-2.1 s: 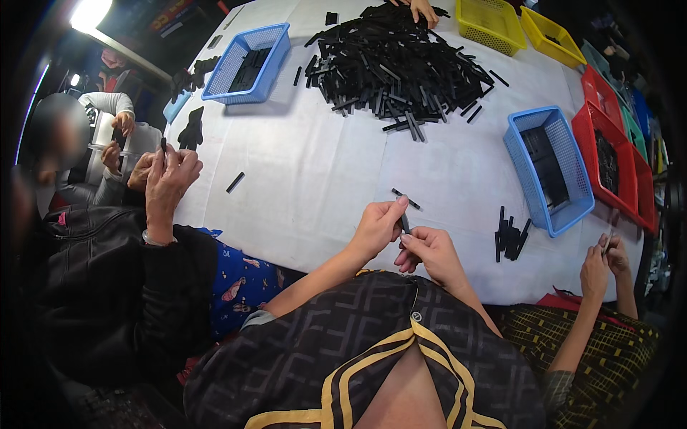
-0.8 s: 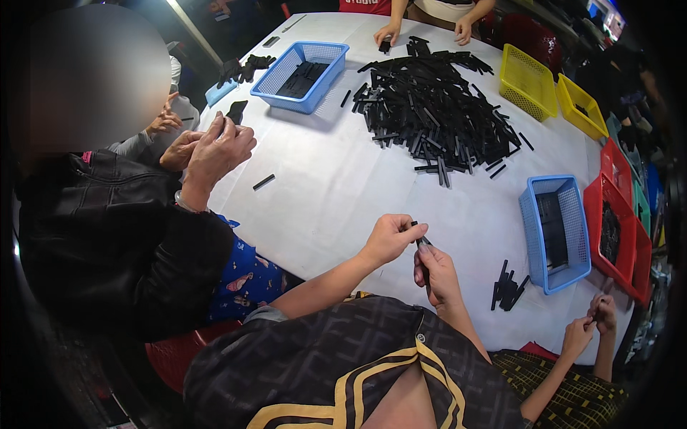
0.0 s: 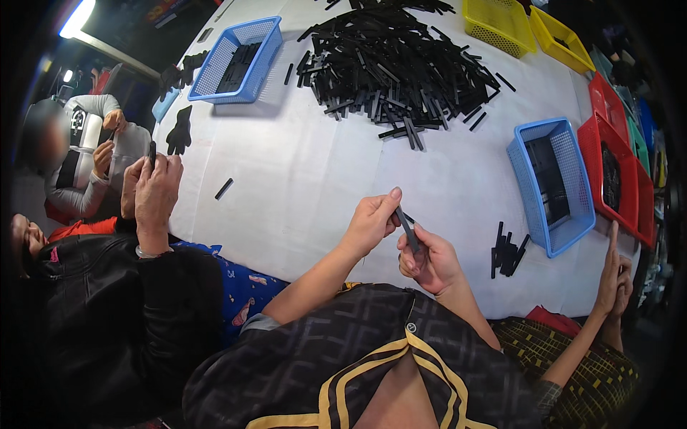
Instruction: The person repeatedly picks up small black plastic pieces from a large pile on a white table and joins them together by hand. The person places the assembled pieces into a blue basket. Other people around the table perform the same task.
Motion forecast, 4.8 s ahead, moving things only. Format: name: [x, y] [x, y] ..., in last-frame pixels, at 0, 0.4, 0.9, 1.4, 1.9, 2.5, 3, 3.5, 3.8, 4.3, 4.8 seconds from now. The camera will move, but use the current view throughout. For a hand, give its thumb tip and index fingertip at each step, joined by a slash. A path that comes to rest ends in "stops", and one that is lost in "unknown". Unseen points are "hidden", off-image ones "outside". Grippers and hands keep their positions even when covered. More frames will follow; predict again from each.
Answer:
black plastic stick: [406, 226] [410, 226] [408, 224] [411, 224] [412, 213] [414, 222] [418, 222] [415, 222] [410, 220] [407, 236] [396, 235]
left hand: [396, 188]/[395, 219] [403, 188]/[402, 216] [406, 196]/[400, 220] [406, 196]/[401, 220] [399, 176]/[398, 205] [402, 182]/[401, 211] [412, 181]/[411, 205] [407, 184]/[408, 206] [414, 199]/[403, 212] [403, 200]/[399, 224] [390, 198]/[387, 222]
right hand: [419, 225]/[403, 245] [424, 221]/[401, 238] [412, 226]/[400, 239] [413, 226]/[401, 235] [433, 226]/[412, 238] [430, 231]/[422, 247] [430, 232]/[421, 247] [428, 229]/[419, 243] [421, 229]/[412, 242] [415, 233]/[403, 248] [402, 238]/[388, 243]

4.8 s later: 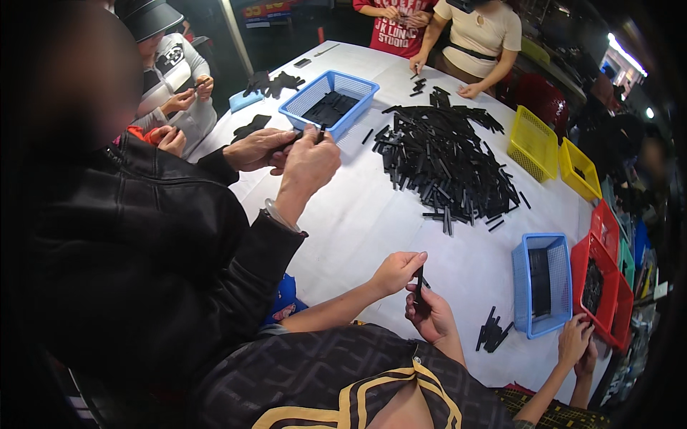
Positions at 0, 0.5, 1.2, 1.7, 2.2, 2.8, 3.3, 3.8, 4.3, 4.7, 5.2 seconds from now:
black plastic stick: [419, 284] [415, 244] [386, 203] [377, 203] [378, 208] [379, 238] [391, 267] [384, 268] [345, 221] stops
left hand: [424, 255]/[414, 273] [364, 234]/[360, 245] [368, 248]/[361, 255] [367, 248]/[360, 254] [369, 246]/[361, 253] [367, 247]/[359, 253] [367, 245]/[359, 253] [383, 251]/[374, 260] [338, 205]/[348, 219] [332, 202]/[343, 215] [333, 205]/[349, 218]
right hand: [424, 287]/[411, 289] [420, 254]/[405, 250] [395, 217]/[383, 210] [388, 213]/[376, 206] [390, 212]/[379, 205] [385, 243]/[379, 236] [390, 276]/[388, 272] [386, 275]/[383, 278] [444, 272]/[437, 272] [458, 285]/[451, 285] [434, 283]/[432, 283]

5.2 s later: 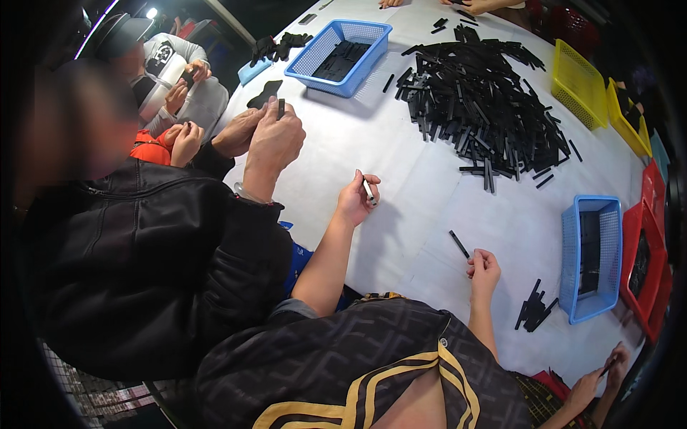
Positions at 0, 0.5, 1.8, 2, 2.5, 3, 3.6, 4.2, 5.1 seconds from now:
black plastic stick: [368, 190] [379, 190] [387, 207] [387, 207] [387, 207] hidden hidden hidden hidden
black plastic stick: [459, 245] [459, 245] [459, 245] [464, 260] [478, 266] [480, 268] [465, 272] [455, 249] [360, 184]
left hand: [359, 171]/[377, 182] [370, 174]/[386, 183] [458, 154]/[475, 143] [468, 166]/[481, 157] [480, 245]/[481, 253] [480, 245]/[480, 256] [476, 243]/[471, 261] [463, 236]/[455, 246] [446, 182]/[433, 180]
right hand: [476, 253]/[475, 252] [414, 239]/[415, 223] [482, 273]/[483, 268] [472, 274]/[473, 269] [488, 275]/[476, 279] [493, 273]/[472, 287] [474, 268]/[459, 279] [458, 259]/[449, 274] [486, 255]/[479, 265]

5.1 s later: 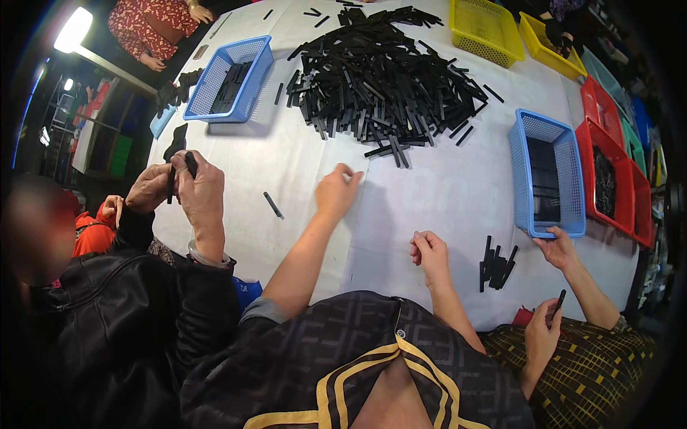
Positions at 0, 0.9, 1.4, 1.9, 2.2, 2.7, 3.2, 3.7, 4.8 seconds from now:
black plastic stick: hidden hidden hidden [408, 166] [444, 230] [440, 239] [440, 243] [426, 247] [405, 226]
small bunch of black plastic sticks: [496, 266] [496, 266] [496, 266] [496, 266] [496, 266] [496, 266] [496, 266] [504, 266] [437, 245]
left hand: [356, 174]/[344, 176] [409, 152]/[404, 157] [401, 163]/[397, 153] [401, 174]/[395, 170] [432, 239]/[425, 232] [427, 249]/[422, 261] [427, 258]/[423, 247] [419, 258]/[413, 267] [400, 237]/[396, 246]
right hand: [418, 233]/[414, 244] [417, 234]/[413, 244] [430, 236]/[425, 245] [428, 236]/[422, 243] [437, 227]/[426, 233] [440, 236]/[423, 237] [436, 238]/[422, 240] [489, 248]/[491, 245] [433, 248]/[454, 226]

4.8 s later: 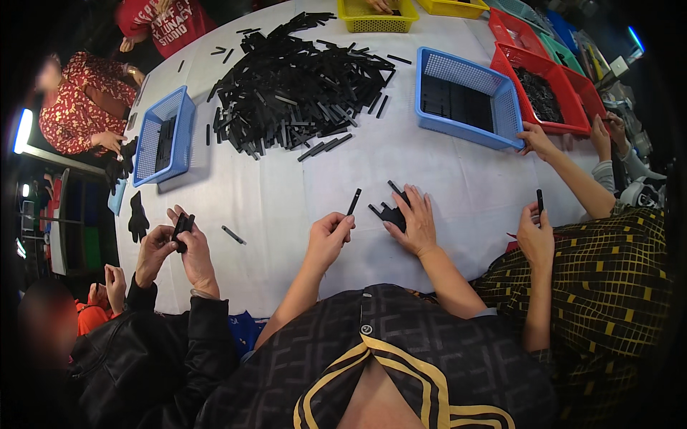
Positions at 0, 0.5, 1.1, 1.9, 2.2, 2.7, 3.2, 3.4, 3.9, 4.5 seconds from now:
black plastic stick: [352, 205] [345, 197] [363, 186] [398, 196] [394, 191] [392, 203] [388, 224] [374, 231] [372, 220] [356, 210]
small bunch of black plastic sticks: [393, 213] [369, 242] [365, 261] [373, 257] stops
left hand: [351, 216]/[352, 227] [345, 209]/[346, 219] [361, 201]/[362, 211] [390, 211]/[387, 223] [388, 207]/[387, 220] [385, 216]/[386, 228] [378, 213]/[377, 223] [380, 213]/[376, 218] [368, 198]/[365, 212] [348, 191]/[347, 200]
right hand: [391, 218]/[402, 190] [367, 257]/[360, 227] [363, 262]/[361, 231] [424, 173]/[402, 182] [423, 176]/[401, 185] [409, 183]/[394, 198] [382, 218]/[380, 231] [374, 230]/[371, 243] [375, 226]/[377, 242] [381, 223]/[386, 243]

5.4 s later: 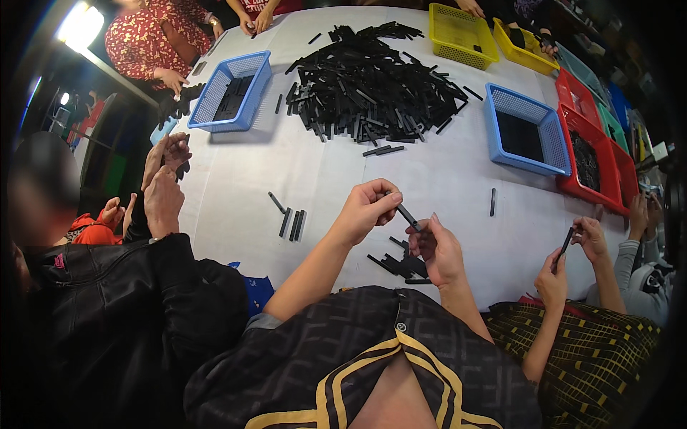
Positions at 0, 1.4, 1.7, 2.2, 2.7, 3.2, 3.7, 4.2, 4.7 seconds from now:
black plastic stick: [406, 214] [411, 224] [416, 228] [425, 232] [418, 229] [421, 229] [425, 231] [425, 236] [415, 235]
left hand: [399, 194]/[398, 198] [396, 201]/[405, 207] [402, 208]/[410, 211] [415, 208]/[422, 209] [418, 213]/[421, 218] [409, 208]/[413, 215] [410, 208]/[416, 212] [413, 209]/[420, 213] [419, 214]/[422, 221]
right hand: [433, 218]/[413, 232] [427, 227]/[417, 237] [432, 226]/[421, 237] [433, 229]/[424, 244] [423, 228]/[418, 244] [433, 235]/[424, 250] [438, 233]/[426, 249] [433, 236]/[425, 252] [423, 226]/[415, 244]

